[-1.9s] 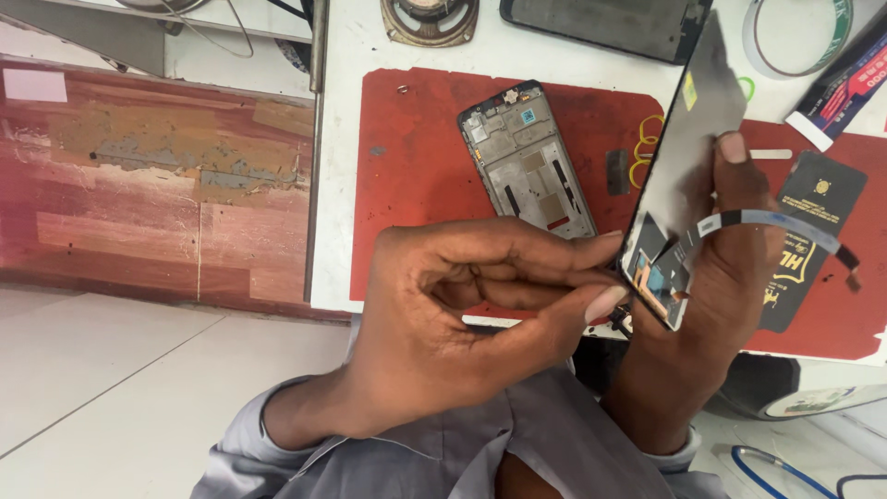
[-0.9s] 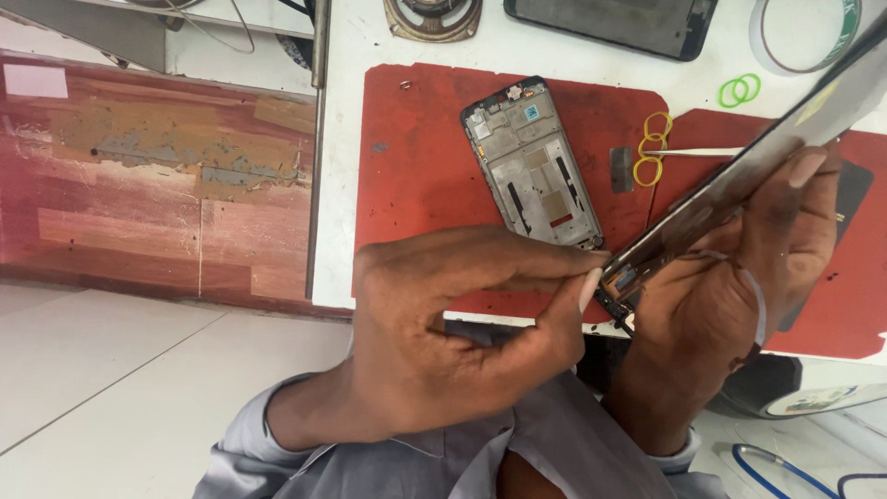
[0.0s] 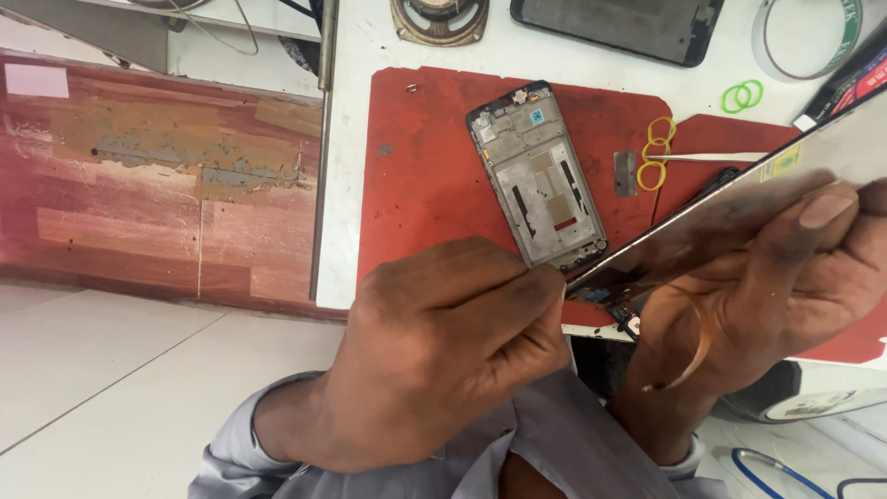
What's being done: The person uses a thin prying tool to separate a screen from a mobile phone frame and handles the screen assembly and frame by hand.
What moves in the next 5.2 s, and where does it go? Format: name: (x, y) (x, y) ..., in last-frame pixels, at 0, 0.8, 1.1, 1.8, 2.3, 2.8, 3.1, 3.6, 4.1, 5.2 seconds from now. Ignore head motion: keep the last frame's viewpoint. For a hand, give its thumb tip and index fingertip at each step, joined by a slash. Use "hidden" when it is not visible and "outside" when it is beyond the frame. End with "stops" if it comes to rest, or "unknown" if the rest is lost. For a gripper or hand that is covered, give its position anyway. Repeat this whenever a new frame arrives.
phone screen panel with flex cable: (741, 211) (736, 144) (815, 180) (751, 180) (815, 174) (793, 199) (753, 225) (765, 255) (746, 258) (600, 176)
grey metal phone frame with black rim: (538, 177) (538, 177) (538, 177) (531, 194) (517, 256) (456, 209) (463, 199) (468, 202) (452, 205) (493, 214)
left hand: (545, 304)/(553, 280) (573, 230)/(569, 204) (538, 191)/(540, 174) (498, 186)/(485, 108) (461, 228)/(473, 188) (308, 141)/(431, 36) (341, 166)/(447, 41) (371, 191)/(472, 41) (319, 194)/(457, 70) (573, 226)/(541, 117)
right hand: (821, 220)/(806, 187) (788, 164)/(797, 144) (876, 215)/(866, 198) (834, 194)/(802, 144) outside/(875, 153) (805, 285)/(812, 160) (677, 315)/(790, 231) (769, 367)/(737, 217) (672, 370)/(748, 252) (572, 257)/(700, 120)

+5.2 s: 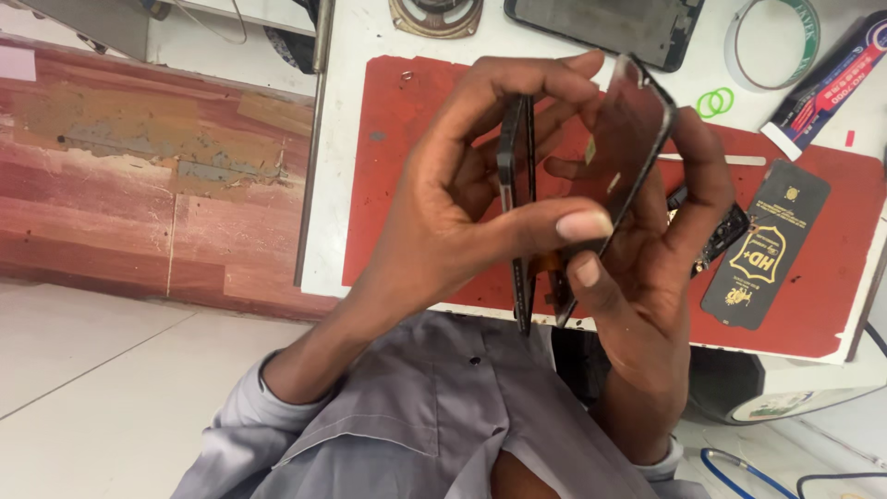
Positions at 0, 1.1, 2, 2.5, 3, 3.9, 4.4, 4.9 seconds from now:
phone screen panel with flex cable: (613, 173) (563, 214) (550, 179) (573, 180) (552, 176) (510, 175) (525, 194) (511, 200)
grey metal phone frame with black rim: (518, 201) (499, 188) (520, 192) (516, 196) (523, 194) (499, 175) (515, 188) (508, 197)
left hand: (588, 219)/(561, 111) (566, 179)/(523, 73) (587, 218)/(562, 90) (580, 193)/(548, 78) (581, 205)/(553, 77) (553, 143)/(562, 96) (551, 162)/(575, 105) (513, 126)/(529, 83)
right hand: (582, 251)/(704, 126) (547, 280)/(666, 138) (527, 285)/(635, 144) (553, 284)/(659, 133) (535, 283)/(632, 117) (476, 274)/(511, 196) (485, 278)/(527, 210) (574, 255)/(583, 215)

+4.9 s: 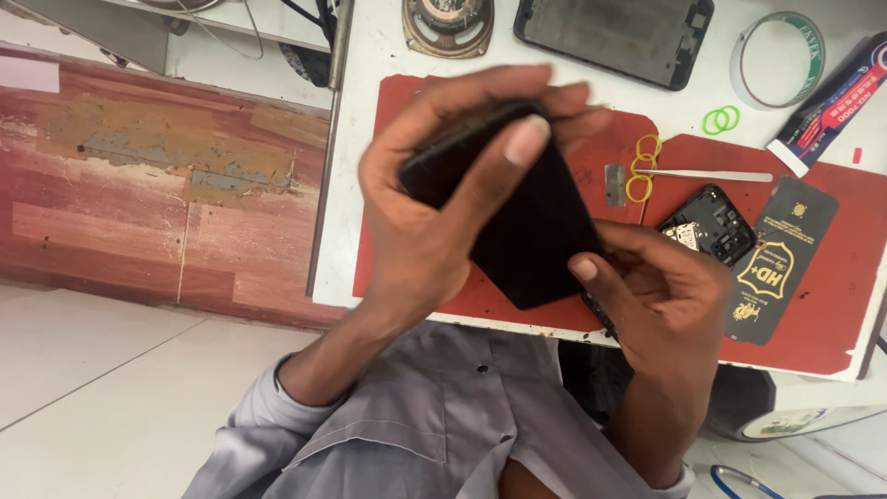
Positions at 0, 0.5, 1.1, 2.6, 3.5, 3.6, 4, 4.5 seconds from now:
phone screen panel with flex cable: (516, 208) (512, 198) (504, 201) (507, 164) hidden hidden hidden hidden
grey metal phone frame with black rim: (513, 205) (512, 198) (502, 201) (504, 169) (488, 181) (497, 187) (532, 197) (543, 207)
left hand: (519, 137)/(533, 96) (460, 97)/(464, 72) (459, 117)/(471, 83) (460, 125)/(449, 40) (474, 116)/(457, 100) (477, 109)/(472, 73) (482, 142)/(507, 61) (558, 196)/(519, 67)
right hand: (578, 262)/(587, 223) (586, 255)/(602, 218) (554, 269)/(595, 185) (636, 239)/(610, 206) (551, 277)/(534, 233) (547, 271)/(532, 239) (546, 264)/(545, 210) (554, 236)/(541, 204)

